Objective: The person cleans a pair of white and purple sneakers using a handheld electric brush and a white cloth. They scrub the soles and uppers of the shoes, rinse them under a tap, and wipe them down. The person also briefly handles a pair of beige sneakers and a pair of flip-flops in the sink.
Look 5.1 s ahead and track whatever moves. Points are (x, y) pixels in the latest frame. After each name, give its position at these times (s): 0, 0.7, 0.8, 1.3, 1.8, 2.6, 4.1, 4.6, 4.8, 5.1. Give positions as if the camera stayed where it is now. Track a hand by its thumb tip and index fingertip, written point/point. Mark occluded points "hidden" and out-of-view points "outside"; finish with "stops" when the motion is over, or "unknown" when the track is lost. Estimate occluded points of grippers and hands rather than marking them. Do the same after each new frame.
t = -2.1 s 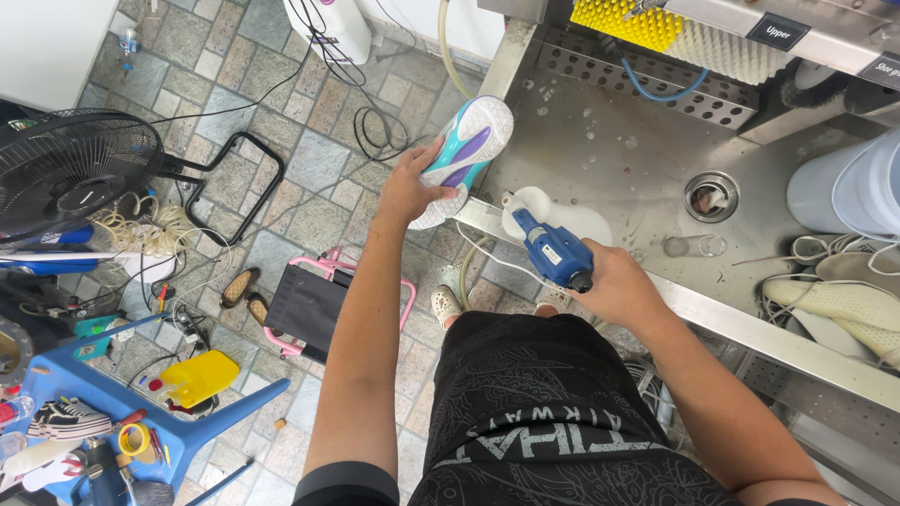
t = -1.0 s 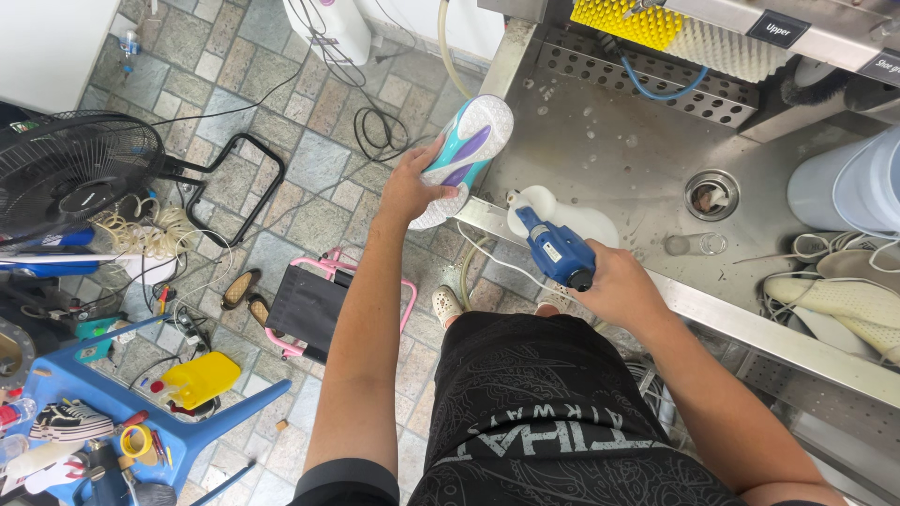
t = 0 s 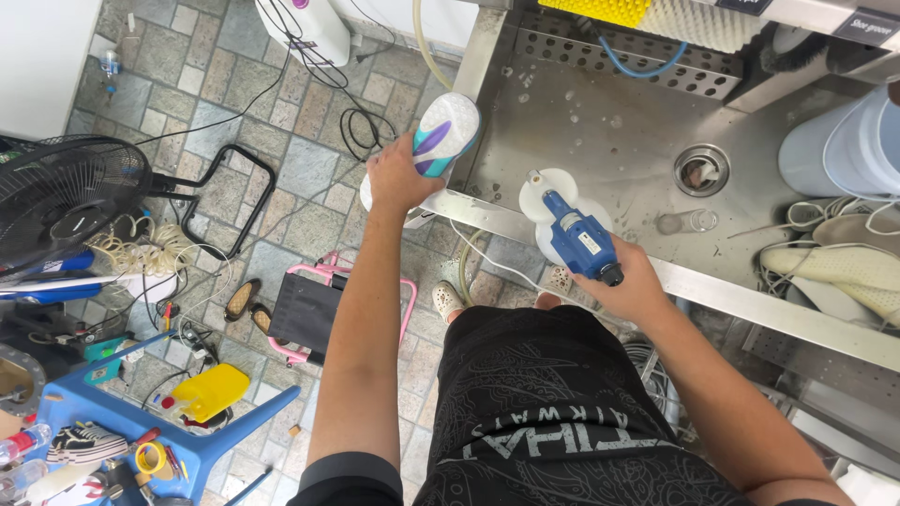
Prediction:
white, purple and teal sneaker: (436, 145) (437, 153) (437, 154) (444, 158) (456, 167) (448, 136) (259, 84) (404, 65) (446, 67) (487, 76)
blue electric spray gun with white bottle: (578, 236) (573, 237) (570, 238) (566, 226) (600, 222) (571, 227) hidden hidden hidden hidden
left hand: (440, 183)/(415, 135) (440, 185)/(418, 137) (440, 185)/(418, 136) (454, 198)/(428, 133) (457, 213)/(417, 152) (449, 186)/(403, 130) (304, 163)/(212, 118) (394, 109)/(372, 58) (436, 110)/(427, 70) (476, 118)/(484, 84)
right hand: (573, 276)/(579, 245) (574, 276)/(576, 240) (574, 276)/(575, 241) (568, 266)/(573, 231) (583, 260)/(588, 241) (575, 265)/(577, 233) unknown

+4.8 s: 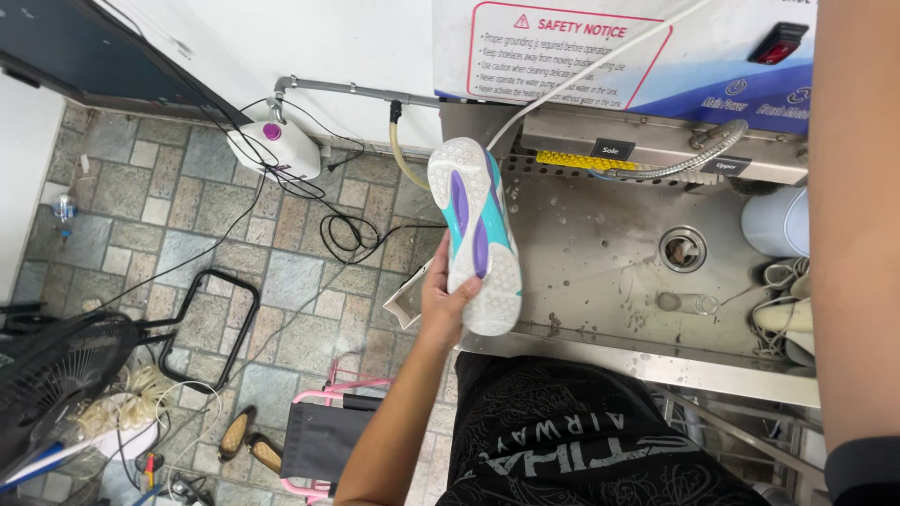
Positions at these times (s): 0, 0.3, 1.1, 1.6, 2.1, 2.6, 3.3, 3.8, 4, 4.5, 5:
white, purple and teal sneaker: (475, 233) (514, 235) (676, 295) outside outside (820, 356) (510, 332) (497, 305) (492, 321) stops
white cleaning sponge: hidden hidden outside outside outside outside (543, 303) (478, 335) (520, 292) (497, 325) (515, 310)
left hand: (479, 278)/(452, 232) (519, 282)/(506, 234) (593, 303)/(598, 244) (875, 442)/outside outside (769, 380)/(801, 349) (509, 368)/(517, 329) (493, 350)/(458, 328) (503, 363)/(466, 324) (505, 364)/(470, 323) (497, 342)/(468, 320)

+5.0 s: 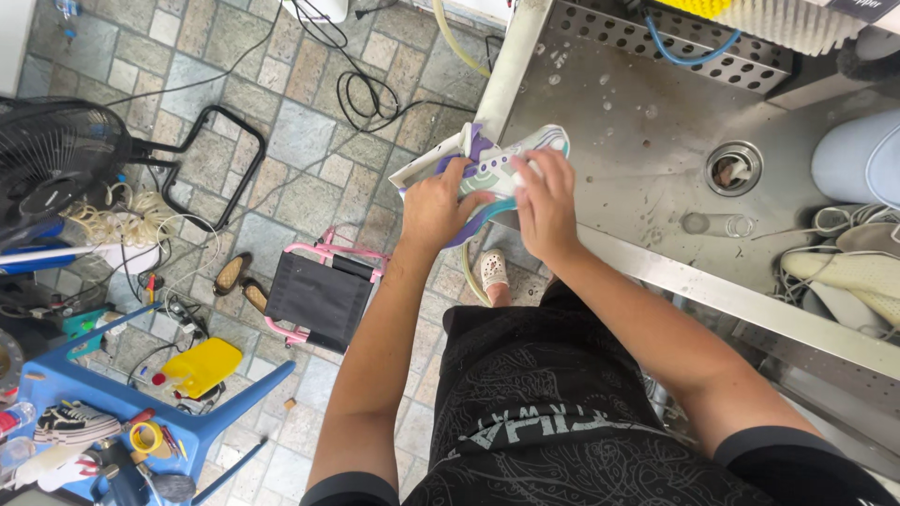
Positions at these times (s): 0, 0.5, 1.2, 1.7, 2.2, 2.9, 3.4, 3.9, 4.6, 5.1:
white, purple and teal sneaker: (499, 171) (498, 170) (512, 167) (508, 174) (525, 185) (568, 178) (603, 142) (539, 152) (513, 143) (509, 141)
white cleaning sponge: (525, 169) (504, 189) (474, 218) (505, 210) (536, 204) (601, 157) (678, 92) (622, 115) (483, 155) (506, 159)
left hand: (495, 197)/(469, 166) (452, 168)/(439, 201) (456, 163)/(452, 195) (458, 166)/(454, 197) (509, 149)/(511, 143) (538, 111)/(571, 90) (626, 129)/(646, 40) (485, 210)/(467, 165) (479, 216)/(463, 199) (479, 217)/(461, 204)
right hand: (528, 180)/(523, 154) (487, 216)/(482, 184) (481, 235)/(476, 199) (509, 219)/(499, 193) (538, 215)/(532, 184) (561, 209)/(577, 148) (612, 133)/(662, 81) (594, 122)/(610, 97) (485, 173)/(469, 147) (493, 183)/(485, 155)

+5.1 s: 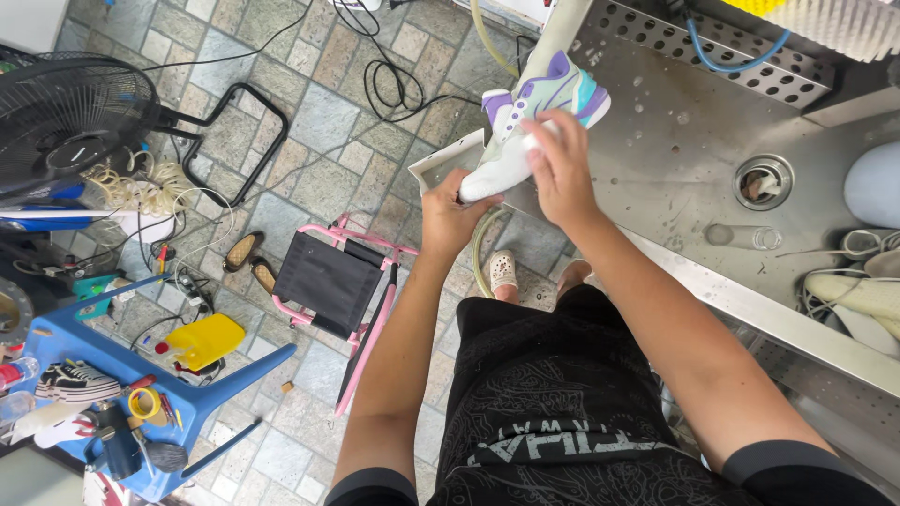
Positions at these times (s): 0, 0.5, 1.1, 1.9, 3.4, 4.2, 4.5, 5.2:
white, purple and teal sneaker: (539, 122) (505, 162) (546, 175) (526, 177) (536, 177) (540, 173) (540, 170) (525, 181)
white cleaning sponge: (536, 138) (561, 156) (593, 174) (581, 125) (595, 142) (588, 142) (563, 169) (514, 186)
left hand: (502, 198)/(484, 184) (471, 135)/(472, 115) (573, 95)/(543, 93) (529, 226)/(485, 145) (540, 218)/(500, 160) (540, 220)/(495, 159) (536, 226)/(496, 159) (526, 238)/(488, 179)
right hand: (521, 161)/(515, 131) (530, 181)/(543, 139) (559, 173)/(573, 153) (573, 129)/(567, 100) (592, 148)/(599, 149) (579, 158)/(587, 152) (555, 189)/(556, 173) (513, 192)/(517, 179)

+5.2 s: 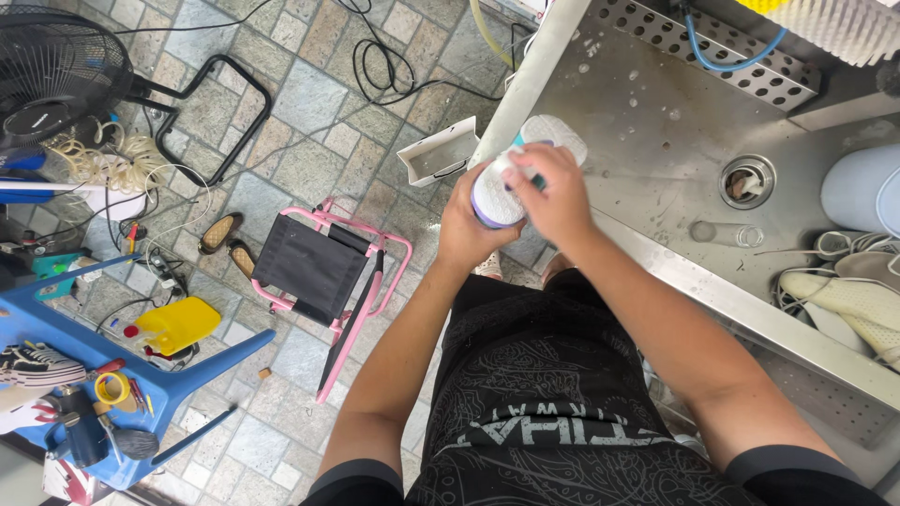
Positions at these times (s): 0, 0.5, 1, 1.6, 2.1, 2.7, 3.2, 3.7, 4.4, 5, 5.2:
white, purple and teal sneaker: (523, 169) (536, 160) (536, 161) (536, 166) (536, 172) (544, 170) (524, 136) (753, 188) outside outside outside
white cleaning sponge: (512, 173) (487, 188) (518, 187) (540, 152) (594, 147) (546, 176) (592, 216) hidden hidden (598, 228) (598, 228)
left hand: (522, 227)/(486, 165) (518, 217)/(503, 162) (517, 214)/(504, 150) (512, 222)/(498, 155) (510, 230)/(501, 161) (511, 235)/(505, 164) (488, 198)/(460, 149) (633, 195)/(669, 210) outside (761, 445)/(752, 433) (731, 363)/(732, 347)
right hand: (511, 180)/(516, 167) (495, 203)/(493, 185) (518, 208)/(517, 187) (529, 170)/(528, 152) (581, 156)/(587, 146) (542, 183)/(550, 170) (580, 234)/(594, 212) (660, 285)/(709, 245) outside outside outside

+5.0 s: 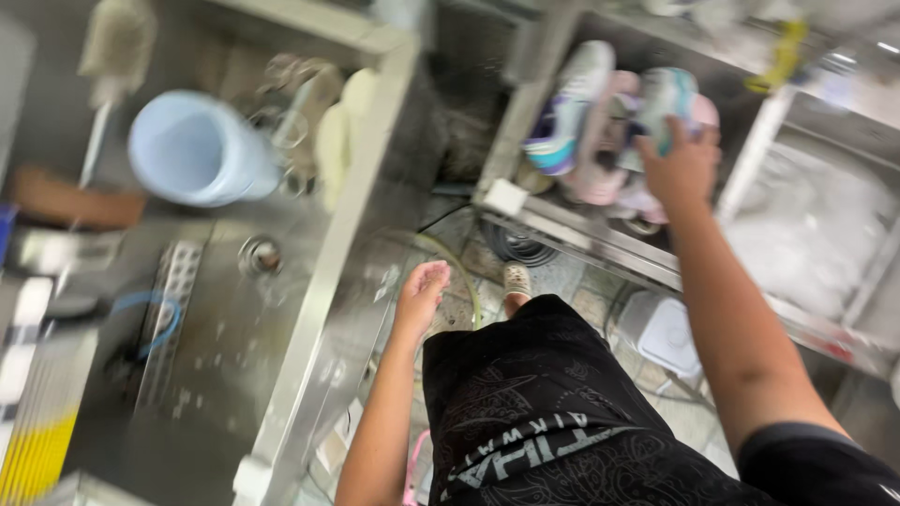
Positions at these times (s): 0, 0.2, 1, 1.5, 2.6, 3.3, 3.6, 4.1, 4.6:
white, purple and teal sneaker: (664, 115) (664, 108) (671, 132) stops
white cleaning sponge: (253, 478) (253, 478) (239, 429) (303, 337) hidden hidden hidden hidden hidden
bunch of insoles and shoelaces: (321, 124) (321, 124) (321, 124) (321, 124) (350, 131) (338, 138) (303, 111) (439, 57) (724, 259)
left hand: (442, 273)/(443, 266) (351, 342)/(345, 333) (251, 424)/(231, 418) (292, 341)/(277, 331) (317, 101)/(272, 130) (310, 101)/(330, 114) (290, 82)/(287, 70) (444, 122)/(418, 36) (762, 348)/(772, 253)
right hand: (639, 143)/(674, 118) (652, 149)/(693, 113) (523, 255)/(539, 227) (608, 318)/(642, 296) (339, 154)/(367, 171) (329, 106)/(337, 124) (324, 90)/(315, 109) (462, 99)/(443, 85) (745, 286)/(733, 244)

